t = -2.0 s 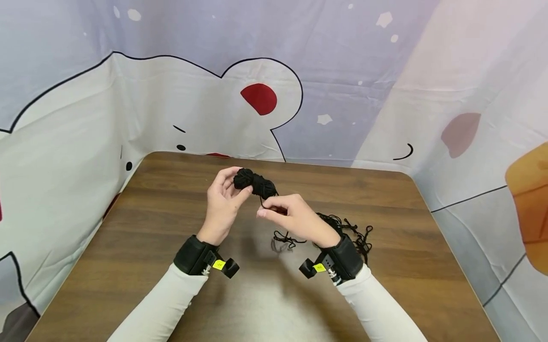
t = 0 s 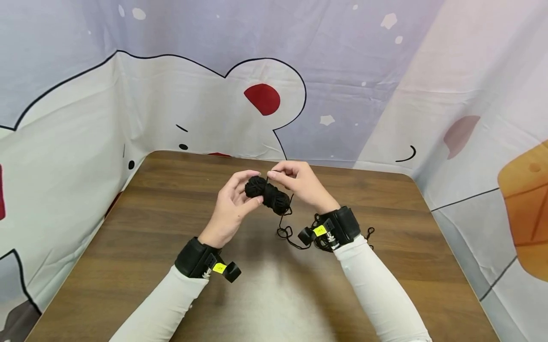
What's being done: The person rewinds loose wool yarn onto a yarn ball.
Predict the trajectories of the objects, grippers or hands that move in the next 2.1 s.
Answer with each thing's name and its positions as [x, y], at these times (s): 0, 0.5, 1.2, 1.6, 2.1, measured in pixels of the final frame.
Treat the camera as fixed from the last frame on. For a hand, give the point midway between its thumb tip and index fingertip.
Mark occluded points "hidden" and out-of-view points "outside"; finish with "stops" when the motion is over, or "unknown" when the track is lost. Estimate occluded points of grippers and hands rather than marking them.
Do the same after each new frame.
black yarn ball with trailing strand: [268, 195] [261, 186] [266, 194] [265, 193] [250, 180]
left hand: [261, 187] [253, 180] [259, 186] [258, 186] [240, 176]
right hand: [269, 177] [262, 204] [268, 183] [266, 183] [254, 209]

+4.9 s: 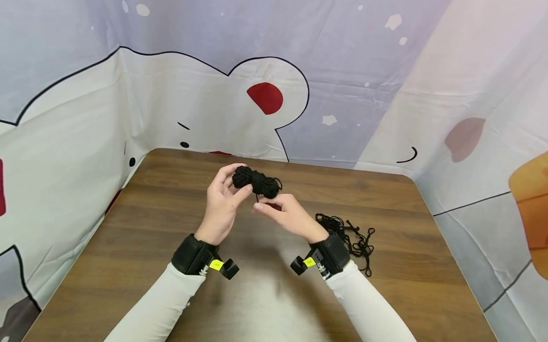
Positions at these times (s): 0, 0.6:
black yarn ball with trailing strand: [256, 181] [263, 190]
right hand: [256, 210] [262, 172]

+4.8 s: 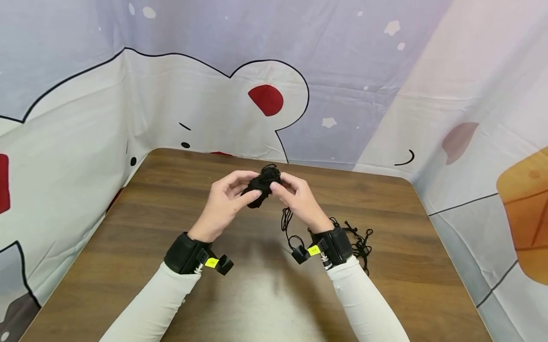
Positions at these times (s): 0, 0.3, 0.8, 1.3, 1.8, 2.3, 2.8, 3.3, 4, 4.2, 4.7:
black yarn ball with trailing strand: [262, 184] [254, 177] [253, 174] [260, 177] [256, 179] [269, 199] [254, 179] [266, 196] [258, 184] [259, 185] [271, 197]
left hand: [259, 184] [249, 175] [248, 173] [255, 176] [256, 178] [266, 197] [250, 178] [265, 195] [256, 183] [258, 184] [266, 195]
right hand: [270, 185] [273, 193] [285, 201] [263, 194] [262, 201] [271, 180] [262, 206] [270, 185] [264, 208] [262, 210] [272, 181]

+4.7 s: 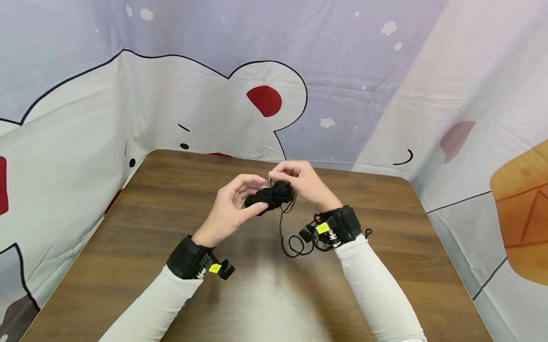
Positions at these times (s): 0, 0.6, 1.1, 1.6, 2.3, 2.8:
black yarn ball with trailing strand: [270, 197] [260, 187] [272, 201] [257, 182] [269, 197] [266, 189]
left hand: [265, 195] [258, 186] [268, 197] [253, 180] [266, 197] [261, 190]
right hand: [271, 180] [265, 209] [274, 179] [263, 209] [267, 176] [270, 188]

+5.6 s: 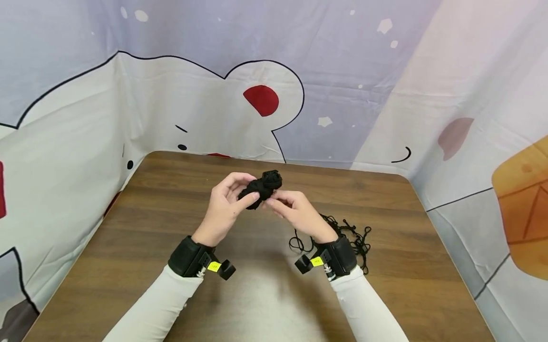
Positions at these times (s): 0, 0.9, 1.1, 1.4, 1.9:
black yarn ball with trailing strand: [260, 188] [268, 201] [263, 192] [256, 185] [268, 200]
left hand: [257, 188] [265, 200] [258, 192] [253, 185] [265, 200]
right hand: [268, 206] [268, 184] [266, 196] [263, 208] [270, 182]

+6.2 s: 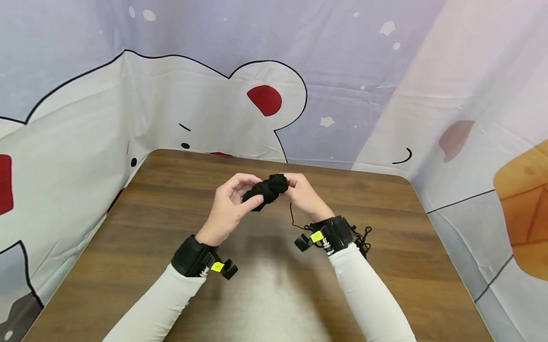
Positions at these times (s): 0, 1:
right hand: [271, 188] [272, 172]

